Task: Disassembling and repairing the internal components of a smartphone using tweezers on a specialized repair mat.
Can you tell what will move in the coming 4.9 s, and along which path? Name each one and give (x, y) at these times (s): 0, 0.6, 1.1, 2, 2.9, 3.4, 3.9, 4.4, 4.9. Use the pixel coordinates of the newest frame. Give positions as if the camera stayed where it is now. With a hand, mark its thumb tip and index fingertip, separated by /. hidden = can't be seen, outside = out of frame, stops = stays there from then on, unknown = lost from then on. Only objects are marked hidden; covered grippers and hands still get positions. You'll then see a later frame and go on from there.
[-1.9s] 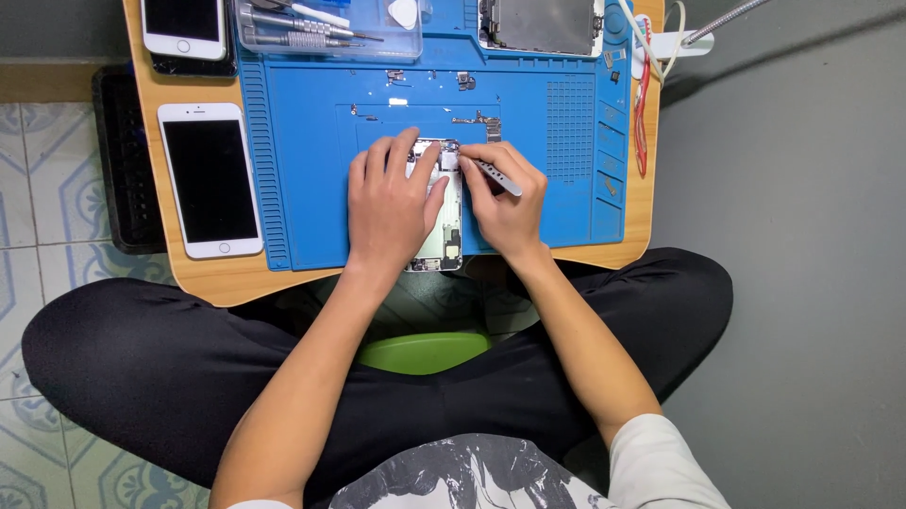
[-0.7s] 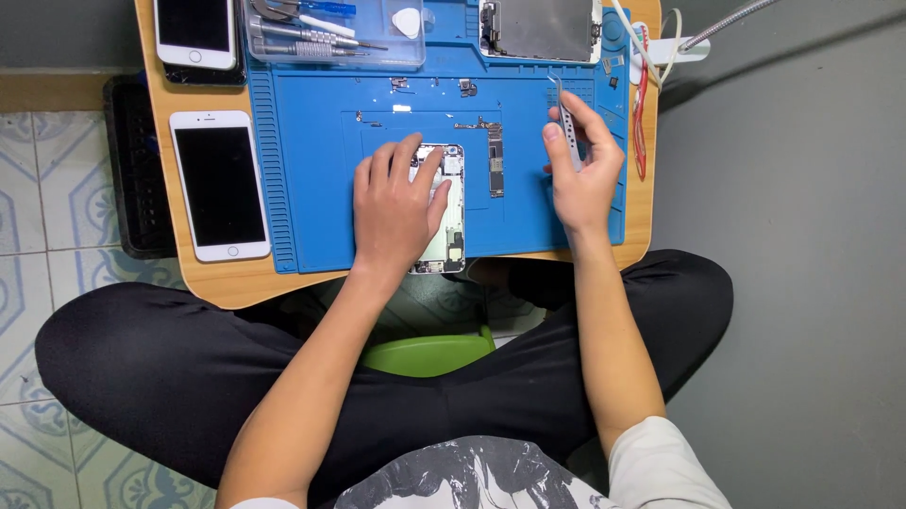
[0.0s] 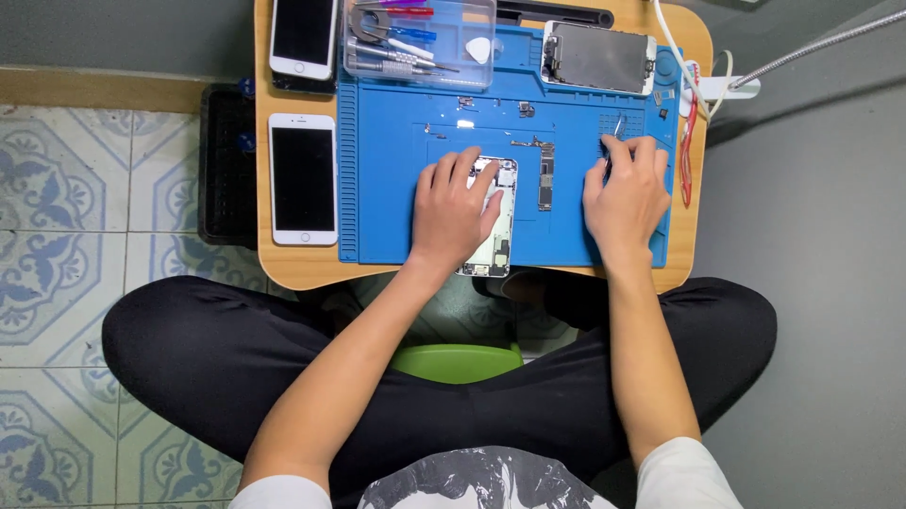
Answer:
small blue-handled screwdriver: (402, 33) (402, 33) (409, 35) (554, 168) (522, 154) (520, 154) (518, 156) (516, 158) (512, 159)
right hand: (607, 163)/(605, 145) (428, 48)/(428, 43) (433, 36)/(438, 28) (551, 162)/(558, 147) (515, 159)/(537, 138) (512, 159)/(534, 137) (510, 160)/(528, 141) (511, 158)/(512, 147) (511, 153)/(503, 150)

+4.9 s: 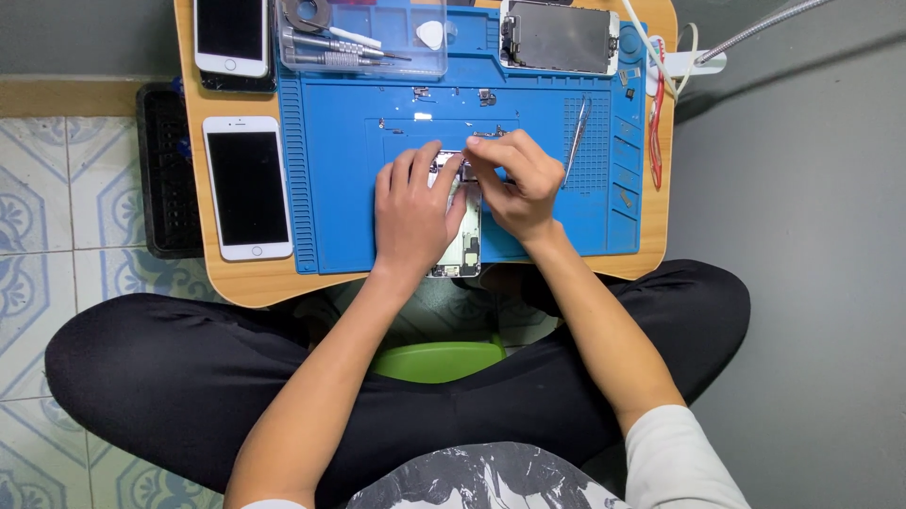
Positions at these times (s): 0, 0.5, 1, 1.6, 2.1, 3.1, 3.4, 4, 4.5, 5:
small blue-handled screwdriver: (474, 153) (477, 151) (475, 149) (471, 152) (475, 150) (513, 138) (508, 139) (499, 154) stops
right hand: (472, 146)/(464, 144) (470, 144)/(466, 140) (467, 141)/(464, 140) (468, 143)/(461, 149) (472, 142)/(467, 141) (511, 132)/(517, 124) (500, 139)/(504, 126) (490, 143)/(482, 150) (485, 146)/(479, 152) (481, 147)/(475, 155)

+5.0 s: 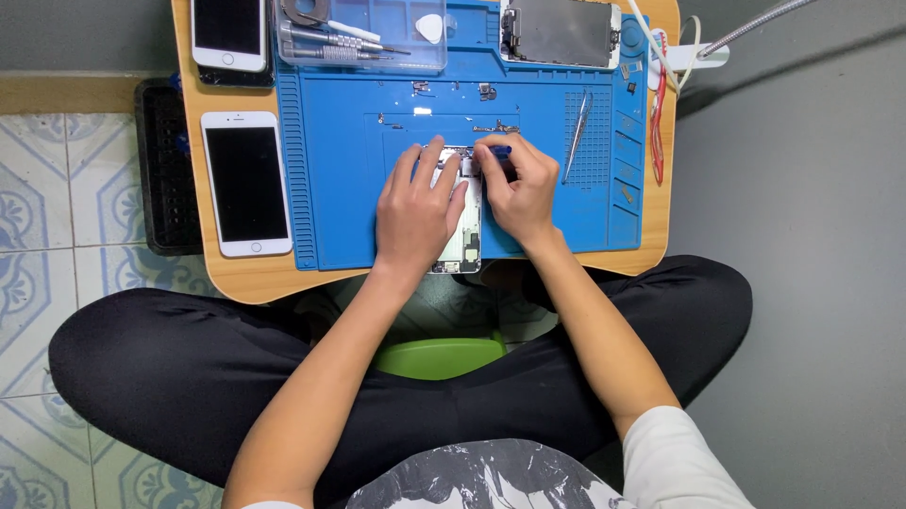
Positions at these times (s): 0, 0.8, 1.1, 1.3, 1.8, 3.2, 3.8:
small blue-handled screwdriver: (493, 151) (548, 138) (545, 141) (545, 141) (556, 139) (351, 14) (346, 15)
left hand: (462, 182)/(455, 160) (461, 182)/(455, 156) (461, 181)/(459, 156) (461, 180)/(459, 157) (460, 180)/(461, 161) (451, 217)/(442, 186) (439, 219)/(450, 188)
right hand: (480, 143)/(474, 151) (542, 127)/(535, 125) (538, 131)/(543, 132) (542, 131)/(542, 130) (547, 133)/(544, 127) (357, 7)/outside (430, 36)/(428, 28)

